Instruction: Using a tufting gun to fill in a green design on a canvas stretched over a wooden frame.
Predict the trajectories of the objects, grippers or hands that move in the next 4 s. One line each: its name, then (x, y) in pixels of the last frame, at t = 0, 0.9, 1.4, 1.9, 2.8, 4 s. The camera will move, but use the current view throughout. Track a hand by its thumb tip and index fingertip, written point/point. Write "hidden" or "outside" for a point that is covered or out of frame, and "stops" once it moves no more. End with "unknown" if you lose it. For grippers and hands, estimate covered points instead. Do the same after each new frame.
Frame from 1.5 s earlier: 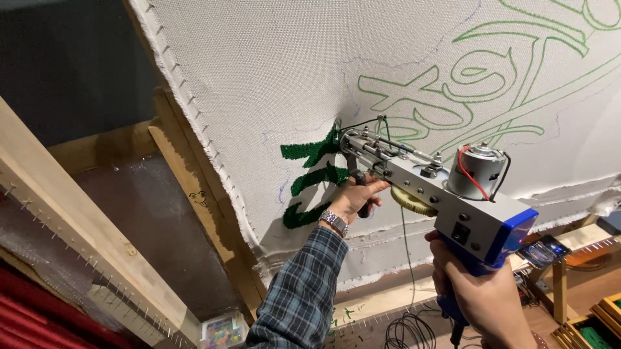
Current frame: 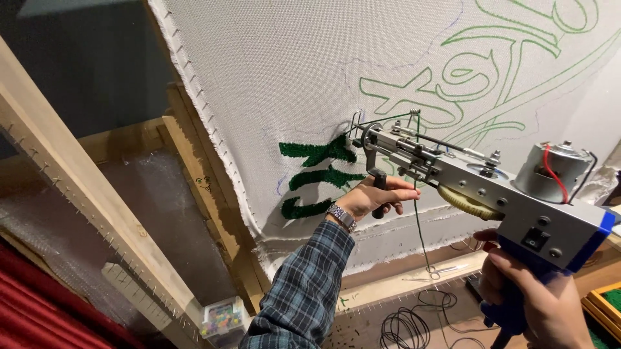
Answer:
silver and blue tufting gun: (503, 202) (478, 203) (465, 194) (438, 185) (436, 179) (518, 204)
left hand: (414, 195)/(418, 194) (411, 205)/(418, 202) (405, 196)/(411, 193) (388, 180)/(386, 182) (387, 169)/(384, 170) (423, 194)/(430, 194)
right hand: (494, 253)/(473, 240) (471, 254)/(457, 243) (459, 241)/(450, 234) (427, 228)/(420, 217) (424, 218)/(419, 214) (507, 256)/(488, 239)

